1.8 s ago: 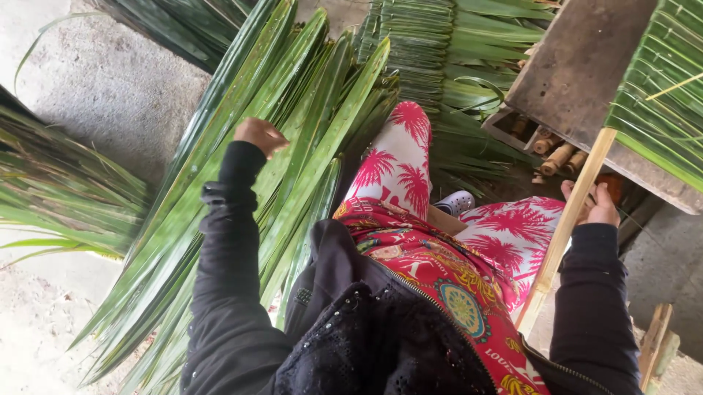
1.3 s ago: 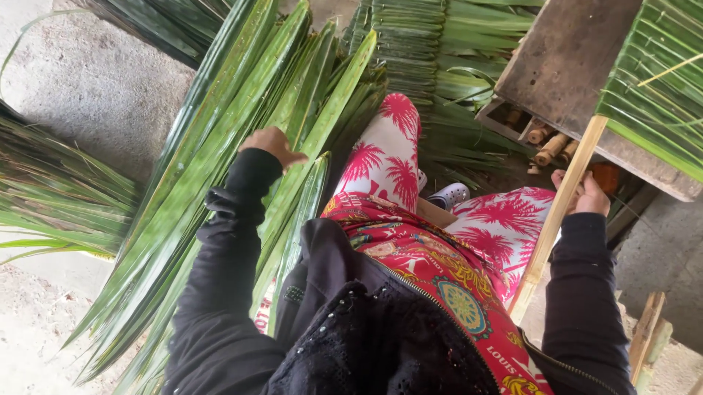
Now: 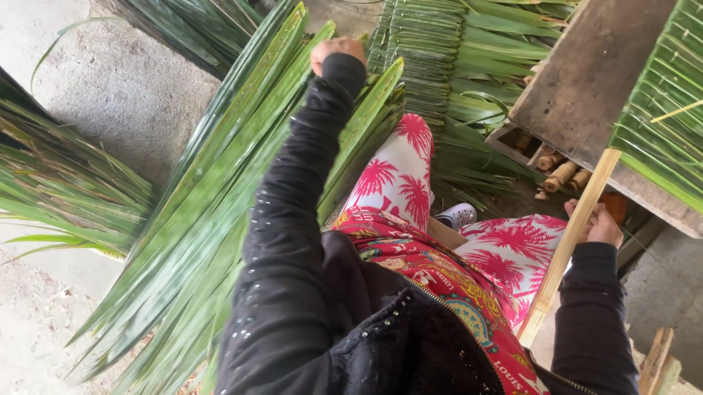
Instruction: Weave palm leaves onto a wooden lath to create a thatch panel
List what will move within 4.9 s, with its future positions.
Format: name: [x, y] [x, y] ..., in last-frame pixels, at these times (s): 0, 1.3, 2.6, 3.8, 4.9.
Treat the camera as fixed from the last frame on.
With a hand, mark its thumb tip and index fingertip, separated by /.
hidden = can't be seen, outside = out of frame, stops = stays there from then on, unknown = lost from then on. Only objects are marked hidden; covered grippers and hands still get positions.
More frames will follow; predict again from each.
narrow glossy palm leaf: [236, 236] [269, 201] stops
dark green palm leaf: [198, 143] [198, 143] [198, 143] [198, 143] [146, 171]
broad green palm leaf: hidden [209, 180] [203, 173] [211, 181] [237, 148]
left hand: [350, 62]/[335, 66] [288, 152]/[284, 154] [223, 108]/[232, 117] [236, 133]/[231, 129] [230, 108]/[206, 110]

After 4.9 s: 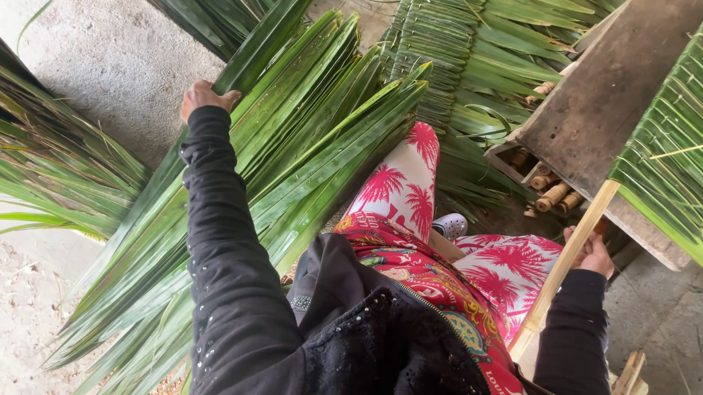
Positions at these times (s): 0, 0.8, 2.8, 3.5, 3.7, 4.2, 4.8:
dark green palm leaf: [176, 165] [271, 60] [609, 197] [630, 232] [637, 235] [697, 264] [584, 203]
broad green palm leaf: [242, 137] [242, 137] [517, 85] [564, 188] [569, 186] [555, 199] [518, 164]
left hand: [239, 94]/[213, 93] [394, 30]/[389, 14] [585, 134]/[568, 141] [594, 206]/[605, 211] [611, 207]/[631, 214] [625, 237]/[659, 243] [575, 234]/[606, 216]
right hand: [595, 233]/[583, 233] [601, 208]/[612, 195] [636, 230]/[652, 218] [592, 248]/[607, 239] [582, 250]/[596, 242] [616, 250]/[617, 237] [596, 242]/[584, 236]

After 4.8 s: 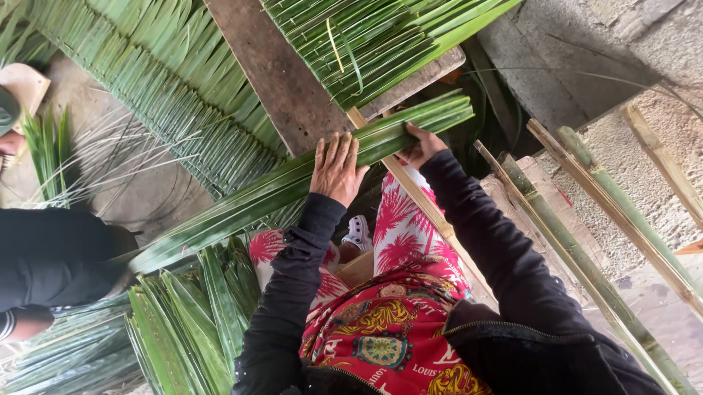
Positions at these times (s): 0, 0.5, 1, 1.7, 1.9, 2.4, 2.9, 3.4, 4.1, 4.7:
dark green palm leaf: [313, 181] [308, 177] [311, 174] [310, 183] [316, 193] [400, 120] [429, 103] [429, 85] [429, 104] [424, 93]
broad green palm leaf: [313, 168] [309, 166] [311, 163] [310, 174] [317, 182] [401, 111] [422, 94] [425, 76] [426, 98] [418, 85]
left hand: [368, 164]/[356, 139] [359, 156]/[350, 130] [363, 144]/[356, 119] [356, 133]/[349, 148] [366, 121]/[354, 140] [369, 130]/[349, 136] [366, 121]/[341, 133] [362, 123]/[355, 129] [364, 116]/[348, 126] [357, 143]/[371, 142]
right hand: [406, 123]/[402, 126] [390, 106]/[394, 112] [384, 102]/[399, 114] [372, 114]/[382, 122] [373, 114]/[381, 121] [372, 118]/[381, 127] [412, 101]/[407, 129] [396, 84]/[406, 84] [410, 100]/[423, 115] [403, 84]/[420, 97]

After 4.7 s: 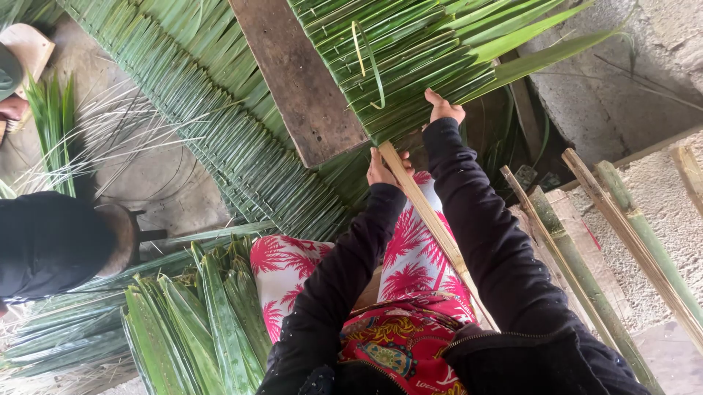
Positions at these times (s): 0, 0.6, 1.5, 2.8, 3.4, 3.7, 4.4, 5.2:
dark green palm leaf: [450, 99] [448, 96] [445, 102] [456, 97] [454, 98] [451, 99] [456, 92] [451, 83]
broad green palm leaf: [445, 90] [443, 88] [443, 93] [453, 88] [450, 89] [447, 90] [452, 84] [447, 75]
thin stitching strip: [360, 50] [360, 50] [360, 50] [355, 71] [367, 90] [376, 95] [386, 111] [370, 67]
left hand: [373, 148]/[388, 149] [366, 141]/[386, 148] [372, 110]/[360, 123] [350, 59]/[348, 58] [367, 93]/[361, 96] [369, 99]/[364, 100] [372, 106]/[366, 104] [375, 142]/[375, 138]
right hand: [428, 86]/[444, 99] [424, 88]/[441, 103] [426, 91]/[430, 107] [385, 107]/[393, 120] [386, 99]/[406, 119] [384, 106]/[401, 120] [383, 98]/[397, 111] [378, 87]/[382, 87]

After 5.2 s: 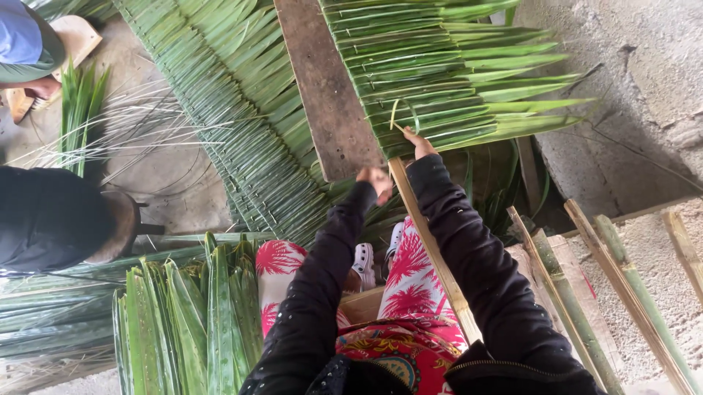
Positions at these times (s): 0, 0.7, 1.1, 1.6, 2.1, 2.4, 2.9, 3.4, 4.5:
thin stitching strip: [400, 108] [397, 114] [396, 118] [394, 119] [395, 120] [398, 122] [396, 132] [388, 136] [414, 254]
left hand: [391, 175]/[391, 171] [388, 155]/[391, 153] [386, 155]/[387, 158] [388, 158]/[391, 159] [392, 155]/[396, 155] [389, 154]/[393, 153] [404, 148]/[398, 150] [383, 141]/[396, 151] [465, 315]/[463, 338]
right hand: [401, 127]/[404, 127] [395, 126]/[400, 137] [397, 133]/[403, 141] [394, 132]/[401, 133] [396, 130]/[406, 135] [402, 133]/[409, 136] [399, 159]/[413, 149] [406, 138]/[417, 155] [401, 132]/[422, 147]

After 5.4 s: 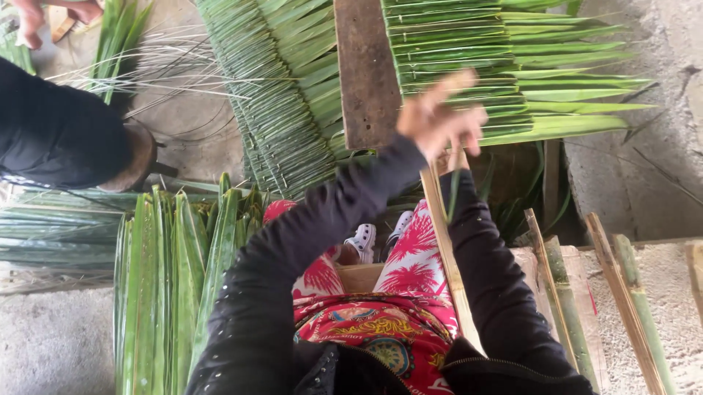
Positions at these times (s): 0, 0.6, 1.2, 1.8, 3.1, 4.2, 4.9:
thin stitching strip: [454, 181] [447, 90] [455, 79] stops
green palm leaf with brown patch: hidden hidden hidden hidden [141, 354] [102, 303] [94, 256]
left hand: [482, 122]/[477, 87] [435, 81]/[432, 82] [436, 106]/[433, 96] [257, 172]/[257, 169] [137, 310]/[133, 307] [94, 329]/[96, 318] [101, 210]/[94, 198]
right hand: [450, 128]/[440, 136] [457, 131]/[446, 144] [455, 140]/[444, 140] [468, 132]/[455, 138] [487, 178]/[486, 177] [477, 190]/[478, 190] [472, 187]/[470, 186]

